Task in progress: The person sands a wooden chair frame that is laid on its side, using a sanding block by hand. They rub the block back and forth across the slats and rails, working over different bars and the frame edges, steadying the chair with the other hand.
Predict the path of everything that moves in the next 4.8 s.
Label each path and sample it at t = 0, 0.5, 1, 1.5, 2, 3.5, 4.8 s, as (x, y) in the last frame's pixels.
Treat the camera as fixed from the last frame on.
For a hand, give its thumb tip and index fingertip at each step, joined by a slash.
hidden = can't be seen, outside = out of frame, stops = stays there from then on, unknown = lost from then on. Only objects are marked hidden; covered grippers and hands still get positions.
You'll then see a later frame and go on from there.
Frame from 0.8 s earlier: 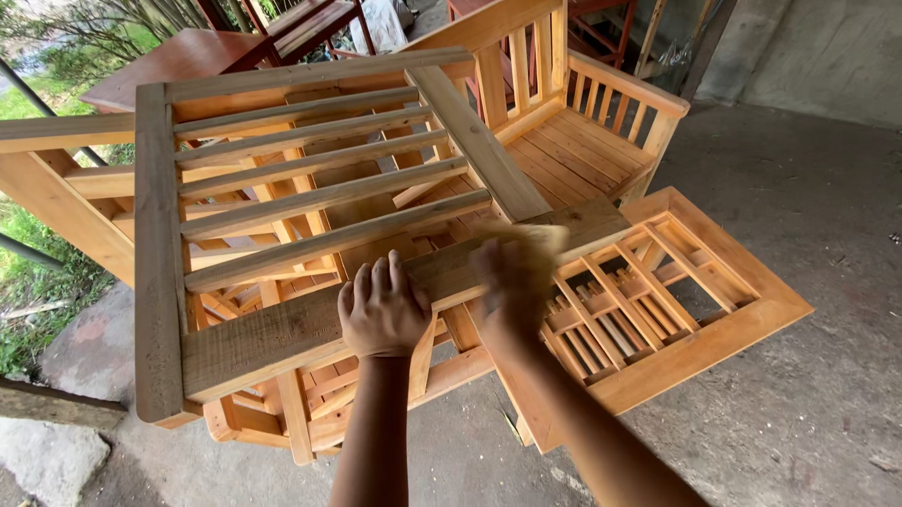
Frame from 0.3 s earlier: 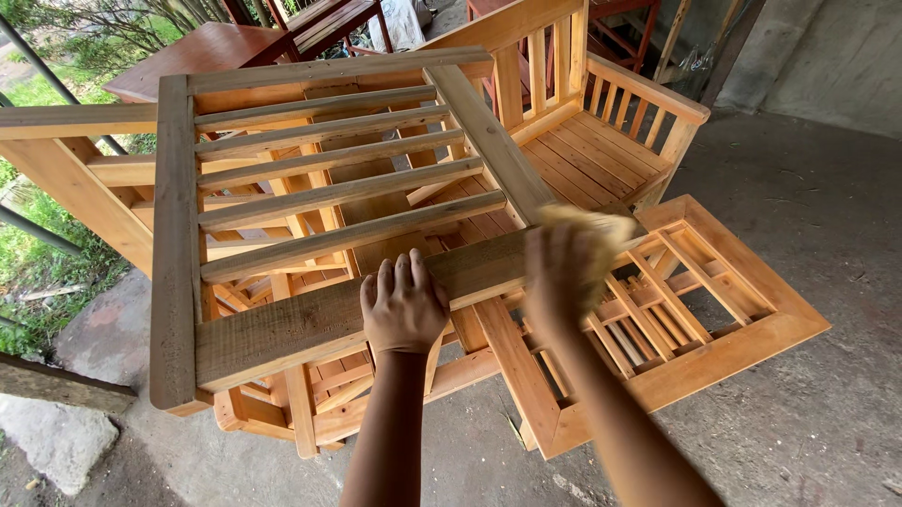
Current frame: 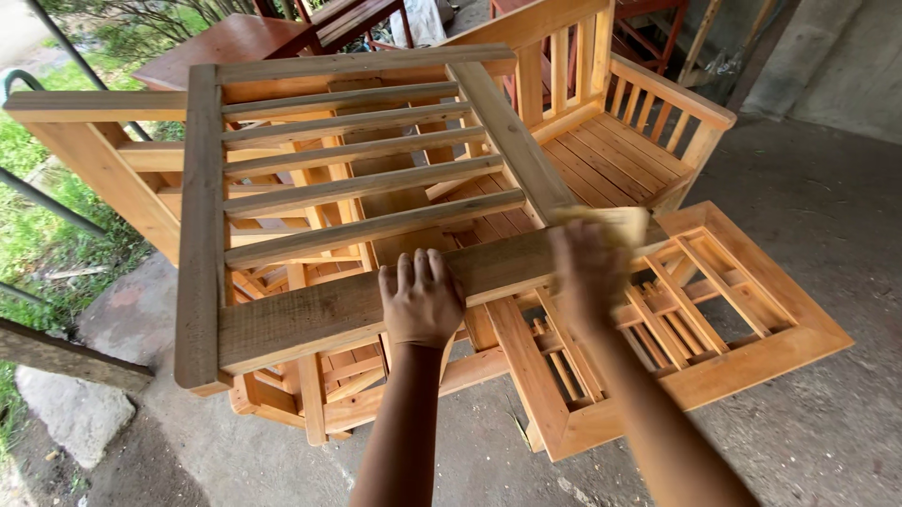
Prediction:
folded tan sandpaper block: (602, 238) (529, 262) (653, 223) (661, 226) (620, 225) (604, 238) (560, 240)
left hand: (447, 269)/(428, 251) (461, 268)/(436, 253) (465, 263)/(444, 249) (461, 265)/(444, 252) (465, 263)/(447, 253) (473, 263)/(453, 250) (473, 264)/(453, 249)
right hand: (559, 250)/(559, 231) (497, 314)/(480, 268) (604, 261)/(607, 215) (622, 239)/(609, 201) (595, 250)/(567, 217) (567, 265)/(555, 218) (527, 274)/(509, 246)

